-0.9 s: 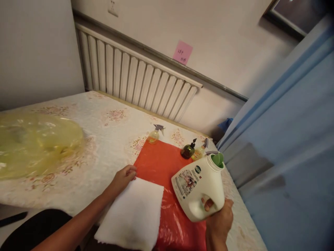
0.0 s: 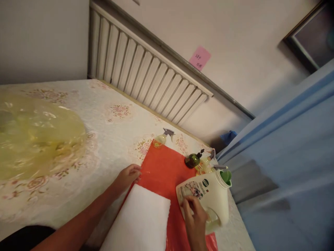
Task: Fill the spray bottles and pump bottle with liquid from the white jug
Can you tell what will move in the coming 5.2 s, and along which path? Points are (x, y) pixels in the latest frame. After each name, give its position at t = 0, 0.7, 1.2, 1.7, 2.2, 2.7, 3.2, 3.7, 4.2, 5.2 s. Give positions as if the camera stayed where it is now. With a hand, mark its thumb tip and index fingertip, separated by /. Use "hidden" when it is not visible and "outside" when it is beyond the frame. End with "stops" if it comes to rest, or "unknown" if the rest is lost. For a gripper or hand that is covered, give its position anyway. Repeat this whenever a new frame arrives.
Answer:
clear yellow spray bottle: (160, 141) (159, 141) (164, 134) (156, 152) (149, 176) (149, 180) (148, 183) (149, 184) (149, 183) (143, 168)
grey trigger spray head with tube: (169, 132) (168, 133) (177, 127) (174, 137) (165, 162) (165, 163) (162, 160) (167, 158) (186, 154) (168, 191)
left hand: (142, 172)/(141, 170) (140, 174)/(140, 172) (140, 173)/(140, 171) (145, 178)/(140, 159) (149, 190)/(147, 165) (149, 193)/(150, 170) (147, 196)/(153, 172) (147, 197)/(154, 173) (147, 196)/(154, 173) (143, 176)/(145, 160)
right hand: (185, 200)/(183, 201) (160, 138)/(164, 137) (163, 131)/(169, 132) (156, 150)/(161, 148) (146, 178)/(151, 170) (156, 166)/(158, 166) (156, 167)/(158, 164) (163, 164)/(165, 157) (181, 161)/(184, 154) (165, 203)/(166, 195)

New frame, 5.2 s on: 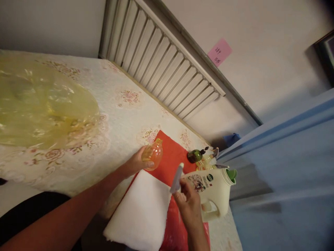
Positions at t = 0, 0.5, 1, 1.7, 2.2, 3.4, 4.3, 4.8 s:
white detergent jug with green spout: (210, 191) (210, 191) (210, 191) (207, 191) (204, 177) (210, 202) (204, 200) (203, 198)
clear yellow spray bottle: (152, 155) (154, 156) (154, 156) (154, 157) (155, 160) (157, 165) stops
grey trigger spray head with tube: (177, 179) (150, 204) stops
left hand: (154, 162)/(154, 148) (155, 164)/(153, 146) (155, 165)/(154, 148) (155, 166)/(154, 149) (154, 168)/(156, 150) (157, 173)/(159, 157) (161, 172)/(159, 160) unknown
right hand: (173, 189)/(174, 182) (158, 218)/(152, 208) (206, 210)/(208, 206) (211, 200)/(210, 203) (215, 176)/(216, 184) (217, 182)/(210, 170) (211, 178)/(205, 167) (210, 176)/(204, 164)

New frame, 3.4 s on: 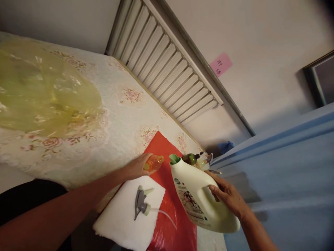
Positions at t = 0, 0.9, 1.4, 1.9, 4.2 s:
right hand: (209, 185)/(203, 173) (204, 179)/(199, 169) (204, 177)/(199, 166) (204, 176)/(199, 166) (204, 174)/(199, 166)

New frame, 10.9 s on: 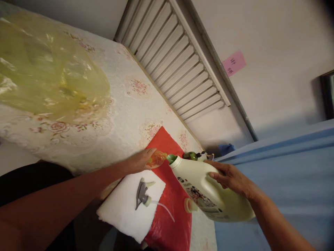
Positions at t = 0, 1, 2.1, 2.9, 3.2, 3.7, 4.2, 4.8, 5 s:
white detergent jug with green spout: (209, 190) (209, 190) (209, 190) (209, 190) (209, 190) (209, 190) (209, 191) (202, 193) (200, 190)
left hand: (158, 167)/(160, 153) (155, 167)/(159, 152) (155, 166)/(158, 152) (158, 166)/(158, 153) (156, 166)/(158, 153) (156, 167)/(158, 151) (154, 167)/(158, 152) (154, 166)/(158, 151) (151, 166)/(157, 150)
right hand: (208, 172)/(203, 162) (208, 172)/(202, 162) (209, 172)/(203, 162) (209, 171)/(202, 161) (208, 171)/(202, 161) (209, 172)/(202, 162) (209, 172)/(202, 161) (207, 181)/(200, 173) (207, 183)/(206, 183)

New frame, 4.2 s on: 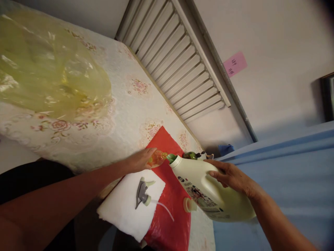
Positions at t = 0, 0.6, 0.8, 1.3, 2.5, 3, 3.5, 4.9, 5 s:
white detergent jug with green spout: (209, 190) (202, 193) (200, 190) (191, 170) (176, 154) stops
clear yellow spray bottle: (157, 159) (156, 159) (156, 158) (155, 155) (143, 156) (152, 182) (178, 230) (187, 243) (187, 243)
grey trigger spray head with tube: (142, 194) (142, 194) (142, 194) (142, 194) (144, 192) (163, 189) (272, 228) (208, 214) (208, 214)
left hand: (154, 166)/(158, 151) (155, 165)/(158, 151) (151, 166)/(158, 150) (155, 161)/(157, 148) (145, 167)/(139, 146) (155, 196)/(149, 168) outside/(180, 210) outside/(191, 223) outside/(192, 223)
right hand: (209, 172)/(202, 161) (207, 180)/(200, 173) (207, 183)/(206, 183) (203, 177)/(203, 173) (156, 198)/(159, 188) (167, 202)/(164, 197) (270, 240)/(265, 226) (210, 232)/(207, 223) (211, 233)/(207, 221)

